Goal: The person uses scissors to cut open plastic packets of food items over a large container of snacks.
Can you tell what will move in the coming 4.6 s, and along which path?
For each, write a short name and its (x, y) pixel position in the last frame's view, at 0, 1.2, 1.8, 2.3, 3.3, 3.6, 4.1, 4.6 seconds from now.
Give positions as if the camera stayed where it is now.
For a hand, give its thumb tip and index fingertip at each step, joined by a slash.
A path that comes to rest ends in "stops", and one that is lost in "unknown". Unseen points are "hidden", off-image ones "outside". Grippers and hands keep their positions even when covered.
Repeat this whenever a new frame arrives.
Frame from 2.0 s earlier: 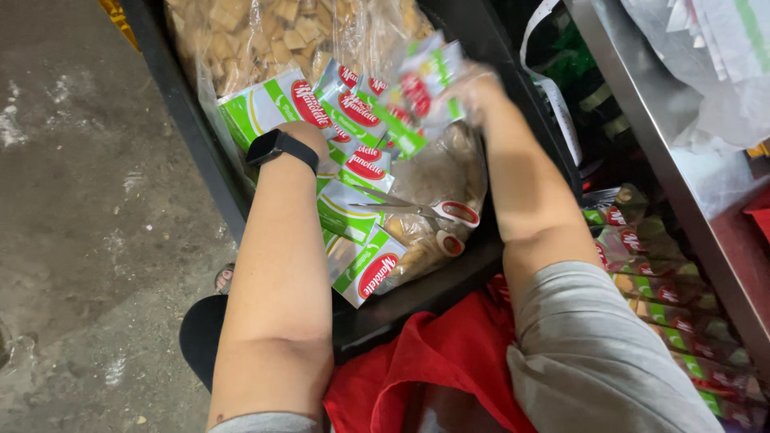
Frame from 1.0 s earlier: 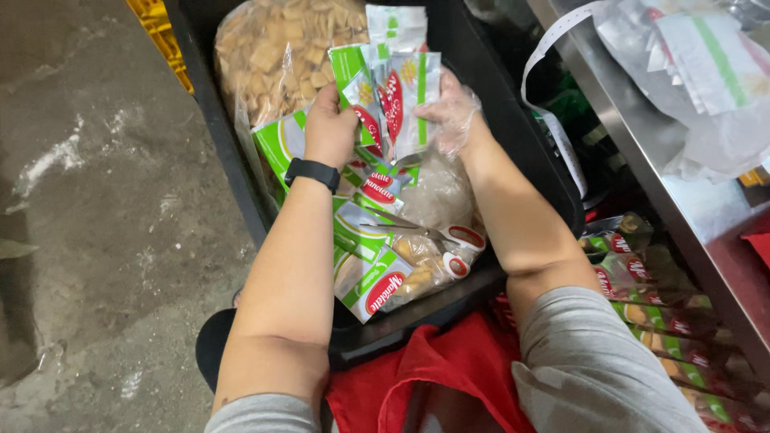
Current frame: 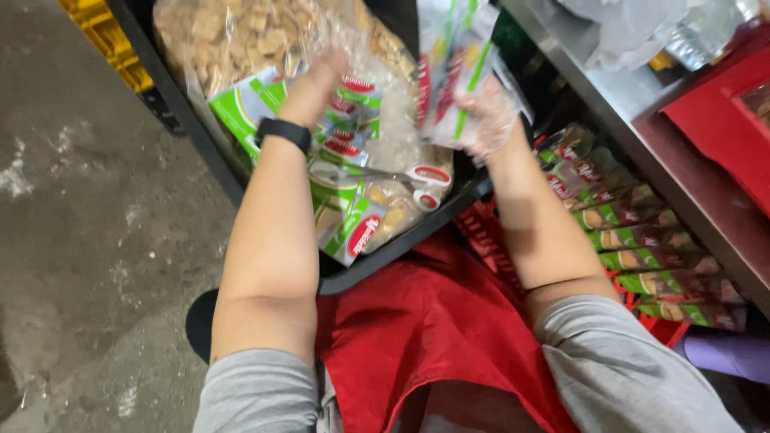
stack of empty printed foil packets: (455, 70) (253, 39) (356, 57) (645, 26) (663, 114) (643, 75) (608, 78) hidden
white translucent plastic bag of packets: (620, 24) (620, 24) (620, 24) (620, 24) outside outside (582, 11) (552, 29)
left hand: (338, 53)/(336, 42) (248, 49)/(254, 34) (358, 89)/(346, 83) (622, 80)/(595, 107) outside outside (621, 32)/(632, 14) (576, 14)/(590, 8)
right hand: (462, 100)/(455, 56) (384, 101)/(385, 99) (401, 115)/(414, 54) (574, 115)/(579, 69) (674, 148)/(681, 136) (651, 103)/(656, 86) (608, 82)/(611, 70) (586, 71)/(578, 60)

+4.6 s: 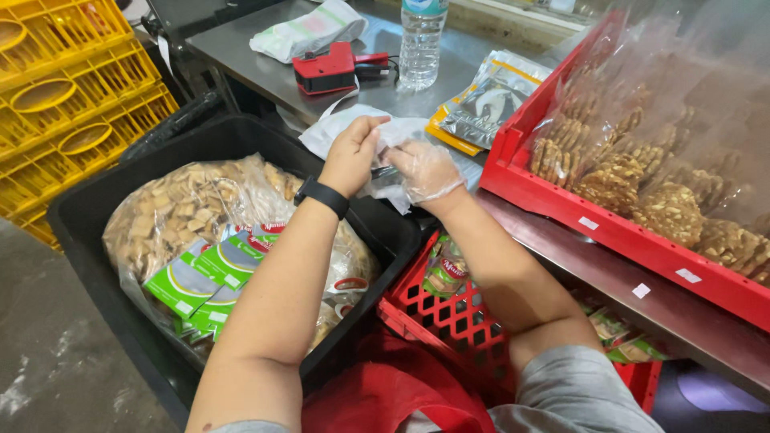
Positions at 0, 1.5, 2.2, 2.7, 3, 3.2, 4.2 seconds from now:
white translucent plastic bag of packets: (373, 144) (368, 93) (453, 61) (416, 46) (390, 35) (381, 31) (376, 33)
white label backing strip: (337, 103) (337, 103) (337, 103) (337, 103) (337, 103) (337, 103) (298, 128)
left hand: (375, 134)/(386, 126) (255, 230)/(257, 219) (255, 241)/(257, 232) (252, 241)/(254, 234) (252, 242)/(253, 236) (253, 244)/(253, 237) (248, 241)/(248, 232)
right hand: (400, 167)/(388, 162) (401, 117)/(405, 104) (423, 38)/(433, 27) unknown

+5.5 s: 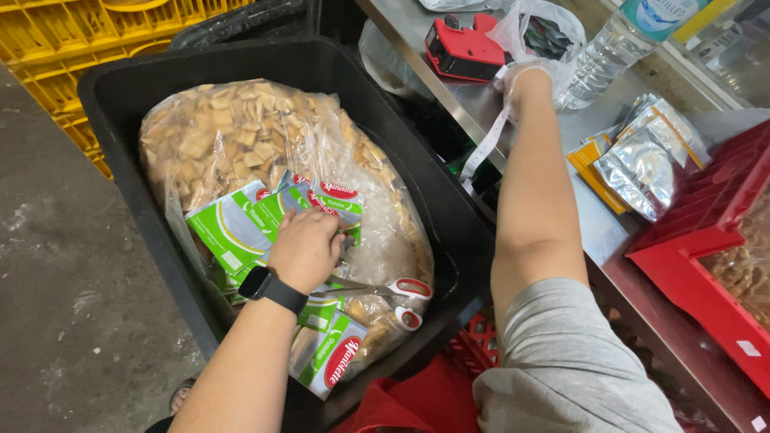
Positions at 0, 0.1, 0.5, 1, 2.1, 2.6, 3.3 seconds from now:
white label backing strip: (486, 144) (490, 145) (492, 157) (498, 152) (394, 230) (355, 221) (379, 206)
left hand: (340, 239)/(339, 231) (340, 238)/(339, 230) (341, 238)/(341, 230) (337, 237)/(338, 232) (352, 236)/(358, 224) (340, 192)/(329, 167) (293, 174)/(294, 172)
right hand: (508, 76)/(511, 80) (507, 75)/(511, 78) (507, 74)/(509, 74) (515, 82)/(514, 80) (375, 209)/(380, 176) (346, 204)/(339, 184) (375, 167)/(371, 158)

